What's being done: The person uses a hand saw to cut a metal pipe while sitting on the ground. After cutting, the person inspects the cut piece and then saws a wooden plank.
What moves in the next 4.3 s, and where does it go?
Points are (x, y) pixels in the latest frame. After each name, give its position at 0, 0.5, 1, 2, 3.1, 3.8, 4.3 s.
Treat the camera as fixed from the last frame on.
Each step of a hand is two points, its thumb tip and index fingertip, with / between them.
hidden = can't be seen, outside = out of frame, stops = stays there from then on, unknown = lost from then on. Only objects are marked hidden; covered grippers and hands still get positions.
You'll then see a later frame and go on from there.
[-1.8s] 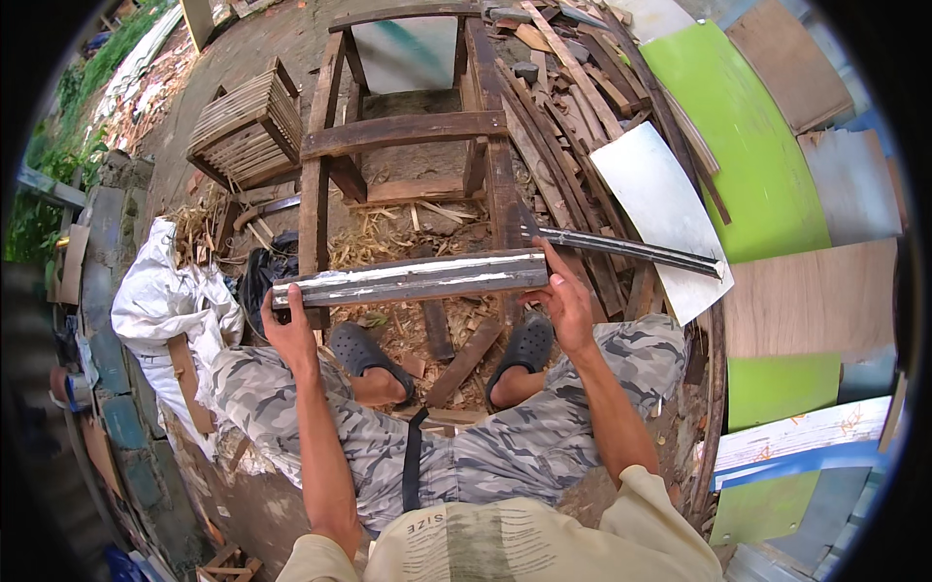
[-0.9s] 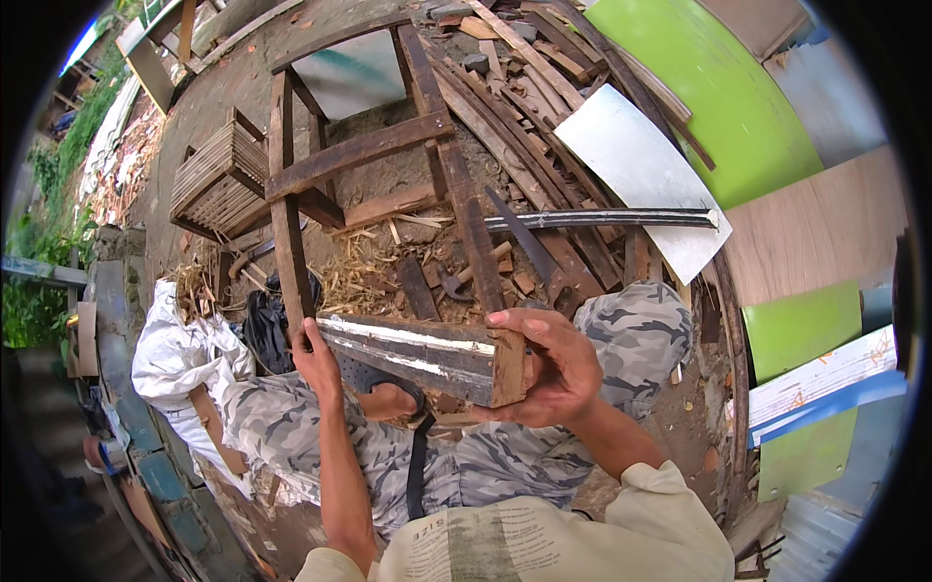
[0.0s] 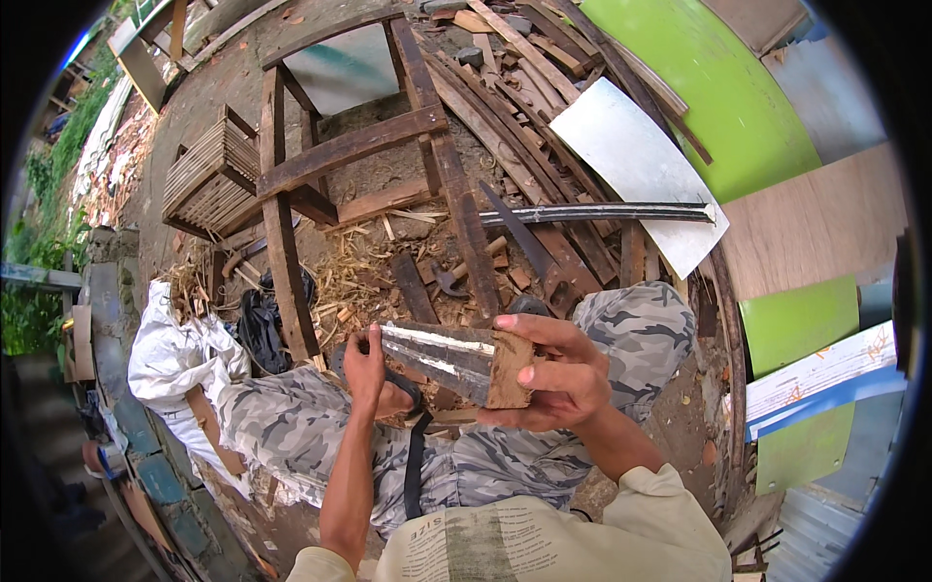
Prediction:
short wooden beam with white paint stripes: (441, 359) (449, 342) (458, 328) (472, 294) (400, 317) stops
left hand: (373, 325)/(371, 340) (368, 326)/(367, 340) (377, 328)/(373, 340) (352, 331)/(355, 338) (293, 338)/(293, 340) (292, 343)/(290, 342) (322, 361)/(288, 343)
right hand: (474, 421)/(520, 371) (496, 391)/(531, 328) (500, 366)/(528, 308) (602, 242)/(592, 212) (517, 276)/(518, 272) (518, 296)/(517, 283) (494, 320)/(514, 293)

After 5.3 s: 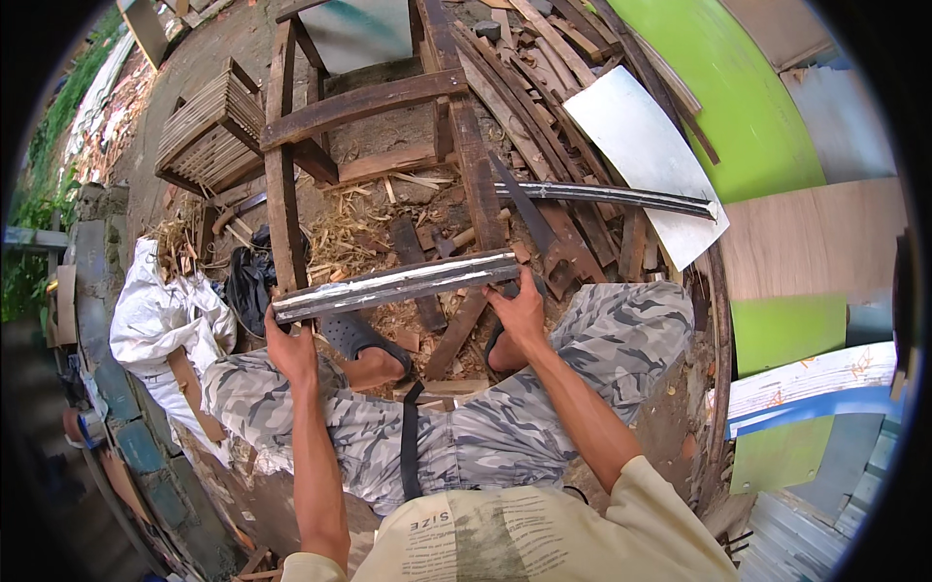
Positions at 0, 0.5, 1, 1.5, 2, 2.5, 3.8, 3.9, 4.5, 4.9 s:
rusty hand saw with wooden handle: (537, 228) (537, 228) (537, 228) (537, 228) (537, 228) (537, 228) (549, 241) (543, 240) (553, 207) (627, 182)
left hand: (305, 321)/(273, 303) (280, 322)/(268, 308) (273, 288)/(279, 314) (284, 299)/(293, 316) (284, 296)/(293, 321) (286, 292)/(287, 309) (452, 300)/(402, 296) (452, 304)/(401, 297) (453, 298)/(403, 285) (470, 287)/(443, 264)
right hand: (487, 290)/(511, 264) (515, 280)/(506, 262) (511, 257)/(506, 259) (523, 255)/(509, 265) (527, 252)/(514, 265) (528, 246)/(517, 258) (556, 291)/(575, 297) (553, 290)/(570, 296) (589, 228)/(601, 225) (728, 229)/(724, 168)

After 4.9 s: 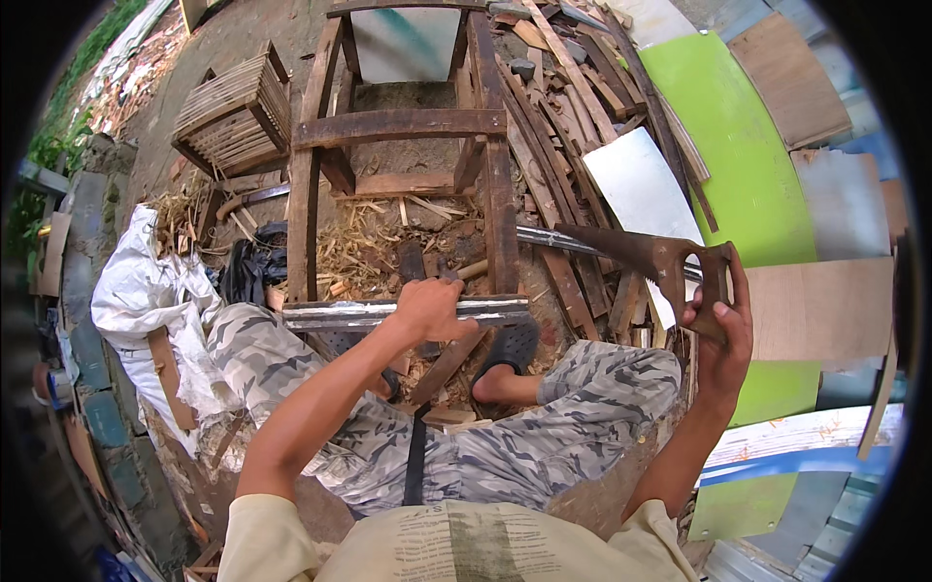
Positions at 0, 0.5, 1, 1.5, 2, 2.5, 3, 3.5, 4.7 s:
rusty hand saw with wooden handle: (641, 252) (582, 272) (519, 251) (535, 263) (519, 256) (577, 246) (345, 247) (241, 268) (258, 269)
left hand: (477, 322)/(452, 296) (483, 299)/(453, 303) (476, 284)/(453, 304) (471, 287)/(450, 308) (473, 286)/(451, 305) (476, 279)/(459, 282) (307, 290)/(285, 290) (320, 306)/(314, 316) (316, 308)/(315, 313)
right hand: (721, 305)/(724, 250) (659, 321)/(676, 236) (535, 257)/(535, 226) (567, 258)/(568, 227) (536, 250)/(538, 220) (671, 259)/(686, 214) (429, 191)/(412, 150) (235, 220)/(246, 208) (249, 225)/(263, 219)

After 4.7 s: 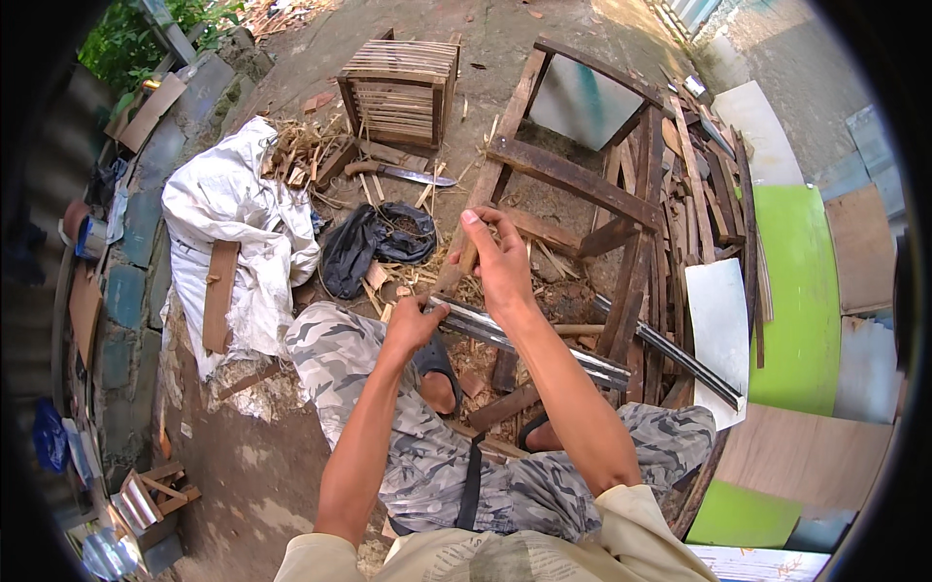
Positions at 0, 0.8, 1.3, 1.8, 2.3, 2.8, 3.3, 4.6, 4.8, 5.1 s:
short wooden beam with white paint stripes: (521, 339) (527, 340) (522, 337) (526, 340) (521, 337) (527, 338) (522, 351) (535, 315) (535, 288) (530, 286)
rusty hand saw with wooden handle: (466, 259) (463, 273) (477, 257) (458, 277) (513, 260) (630, 317) (647, 329) (659, 326) (675, 330) (670, 346)
left hand: (447, 307)/(438, 309) (449, 305)/(435, 306) (447, 303)/(436, 306) (446, 309)/(433, 318) (443, 305)/(430, 303) (531, 337)/(515, 346) (506, 337)/(504, 337) (520, 298)/(525, 287) (521, 272)/(527, 263) (514, 273)/(519, 264)
right hand: (466, 213)/(468, 211) (452, 254)/(461, 234) (476, 214)/(483, 213) (453, 241)/(462, 240) (519, 206)/(516, 192) (696, 389)/(700, 323) (691, 418)/(688, 376) (689, 435)/(691, 377) (681, 441)/(691, 381) (663, 422)/(664, 406)

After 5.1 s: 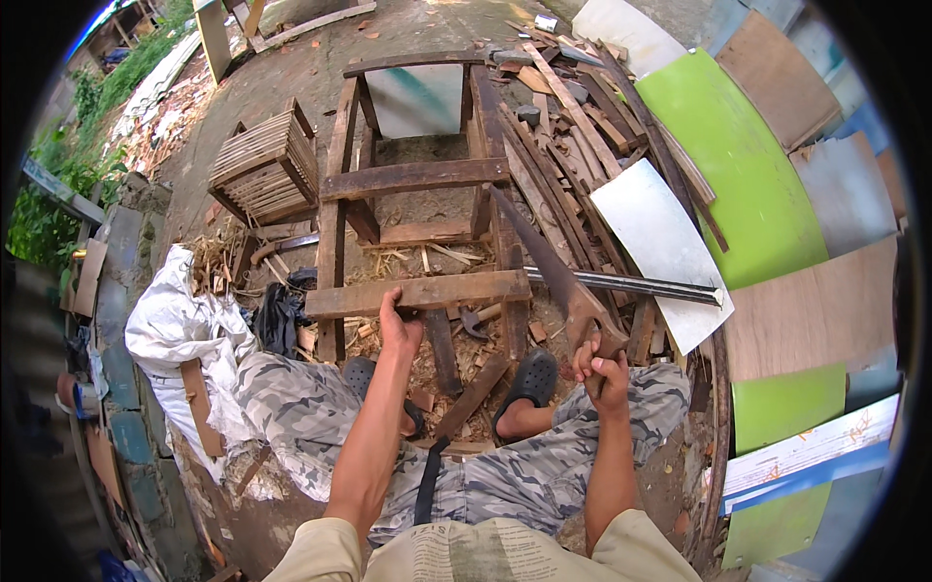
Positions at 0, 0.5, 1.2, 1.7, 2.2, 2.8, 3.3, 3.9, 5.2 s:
rusty hand saw with wooden handle: (562, 284) (507, 317) (506, 322) (514, 325) (509, 368) (517, 360) (512, 366) (517, 361) (511, 319)
left hand: (397, 289)/(402, 278) (444, 328)/(433, 339) (487, 317)/(469, 282) (492, 294)/(467, 284) (488, 282)/(460, 287) (485, 282)/(453, 286) (484, 283)/(450, 286) (480, 311)/(458, 295) (478, 314)/(458, 298)
right hand: (593, 365)/(590, 347) (520, 401)/(529, 399) (505, 403)/(521, 374) (515, 419)/(532, 391) (502, 452)/(524, 423) (512, 438)/(534, 406) (506, 441)/(526, 410) (514, 459)/(538, 427) (515, 402)/(535, 367)

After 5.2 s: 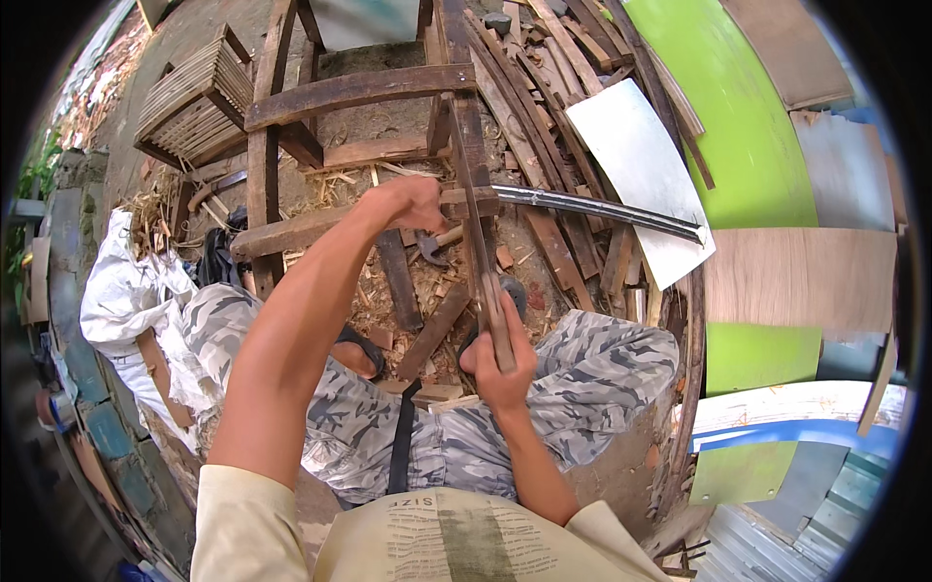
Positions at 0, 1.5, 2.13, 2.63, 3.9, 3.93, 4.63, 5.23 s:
short wooden beam with white paint stripes: (364, 221) (361, 221) (366, 221) (368, 221) (361, 241) (362, 242) (363, 243) (360, 227)
rusty hand saw with wooden handle: (478, 240) (487, 305) (485, 251) (482, 219) (468, 249) (469, 250) (478, 302) (474, 264)
left hand: (439, 235)/(416, 218) (437, 228)/(412, 216) (444, 228)/(410, 220) (442, 225)/(411, 222) (436, 250)/(422, 215) (436, 251)/(422, 216) (449, 249)/(425, 217) (446, 207)/(405, 207)
right hand: (487, 335)/(508, 294) (503, 419)/(519, 382) (504, 353)/(519, 310) (495, 327)/(511, 283) (477, 351)/(493, 306) (477, 352)/(493, 308) (488, 401)/(506, 364) (484, 364)/(502, 323)

